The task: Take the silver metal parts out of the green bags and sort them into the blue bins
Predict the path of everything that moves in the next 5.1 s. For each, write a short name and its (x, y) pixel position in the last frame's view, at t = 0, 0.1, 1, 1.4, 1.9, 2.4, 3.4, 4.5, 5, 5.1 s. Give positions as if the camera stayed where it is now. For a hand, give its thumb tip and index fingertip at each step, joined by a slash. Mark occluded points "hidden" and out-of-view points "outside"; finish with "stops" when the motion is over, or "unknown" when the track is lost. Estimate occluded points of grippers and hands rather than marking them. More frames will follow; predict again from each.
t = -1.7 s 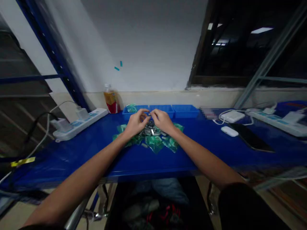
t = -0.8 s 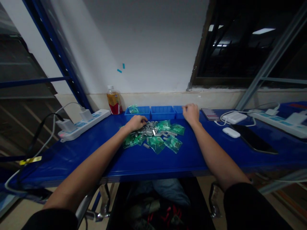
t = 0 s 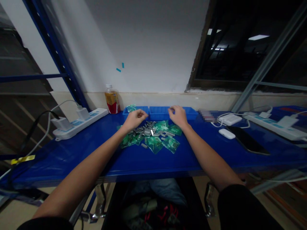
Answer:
small silver metal part: (148, 116) (150, 115) (153, 120) (157, 119) (156, 120) hidden hidden hidden hidden hidden
left hand: (148, 116)/(146, 117) (150, 116)/(147, 116) (153, 121)/(153, 121) (158, 119)/(156, 122) (156, 119)/(154, 127) (143, 119)/(146, 119) (151, 119)/(152, 123) (147, 119)/(148, 116) (143, 128)/(144, 128) (143, 129)/(144, 128)
right hand: (169, 110)/(169, 110) (157, 116)/(156, 113) (224, 132)/(235, 131) (170, 129)/(170, 123) (157, 123)/(157, 124) (183, 107)/(184, 110) (158, 116)/(157, 118) (148, 123)/(146, 120) (163, 110)/(165, 112) (163, 110)/(164, 111)

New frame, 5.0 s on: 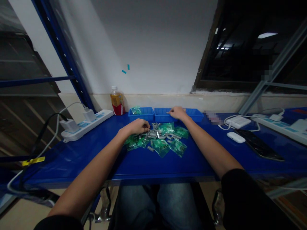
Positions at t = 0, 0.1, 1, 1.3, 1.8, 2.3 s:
left hand: (148, 131)/(149, 130) (149, 131)/(149, 130) (152, 118)/(152, 119) (153, 119)/(153, 115) (153, 120)/(152, 123) (149, 123)/(151, 122)
right hand: (168, 112)/(170, 114) (168, 112)/(169, 113) (156, 120)/(156, 124) (156, 119)/(155, 122) (160, 116)/(160, 114) (166, 115)/(165, 112)

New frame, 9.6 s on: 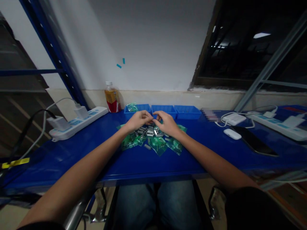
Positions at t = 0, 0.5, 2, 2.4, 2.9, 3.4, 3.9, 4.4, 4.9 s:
small silver metal part: hidden hidden (155, 116) (155, 116) (154, 116) (154, 116) (177, 109) hidden hidden
left hand: (152, 118)/(150, 119) (154, 119)/(150, 118) (154, 119)/(155, 117) (153, 117)/(154, 117) (154, 119)/(156, 115) (153, 117)/(154, 118) (146, 126)/(147, 125) (140, 126)/(144, 126) (146, 123)/(148, 122)
right hand: (154, 120)/(152, 116) (154, 120)/(152, 120) (156, 116)/(155, 119) (155, 118)/(154, 115) (156, 117)/(155, 119) (155, 119)/(154, 115) (176, 109)/(176, 111) (181, 111)/(180, 112) (179, 110)/(179, 112)

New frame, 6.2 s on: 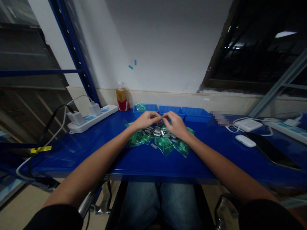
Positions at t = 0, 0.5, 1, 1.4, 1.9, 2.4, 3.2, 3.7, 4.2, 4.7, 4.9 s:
small silver metal part: (162, 118) (183, 110) hidden hidden hidden hidden hidden hidden hidden hidden hidden
small silver metal part: hidden hidden hidden (154, 118) (160, 115) (161, 115) hidden hidden hidden hidden hidden
left hand: (161, 118)/(161, 121) (152, 126)/(152, 126) (151, 126)/(150, 127) (154, 119)/(152, 119) (159, 114)/(158, 117) (159, 116)/(160, 114) (147, 126)/(146, 126) (145, 124)/(146, 125) (159, 116)/(159, 119) stops
right hand: (163, 120)/(162, 119) (183, 110)/(183, 113) (189, 112)/(189, 114) (188, 113)/(190, 115) (160, 118)/(159, 116) (161, 114)/(160, 119) (191, 112)/(191, 113) (164, 118)/(165, 118) (160, 118)/(160, 120) stops

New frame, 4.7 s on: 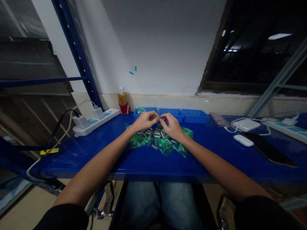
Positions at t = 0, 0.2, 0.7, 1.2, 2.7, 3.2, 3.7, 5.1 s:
small silver metal part: (160, 118) (159, 119) (192, 112) hidden hidden hidden hidden hidden
left hand: (159, 119)/(159, 120) (159, 119)/(159, 121) (144, 128)/(145, 129) (144, 128)/(145, 129) (158, 124)/(158, 125) (156, 127)/(158, 127) (160, 120)/(157, 117) (158, 121)/(158, 119)
right hand: (161, 120)/(160, 120) (161, 122)/(159, 120) (190, 112)/(190, 114) (188, 113)/(189, 115) (174, 113)/(173, 115) (188, 113)/(189, 116) (161, 122)/(159, 119) (185, 113)/(187, 113)

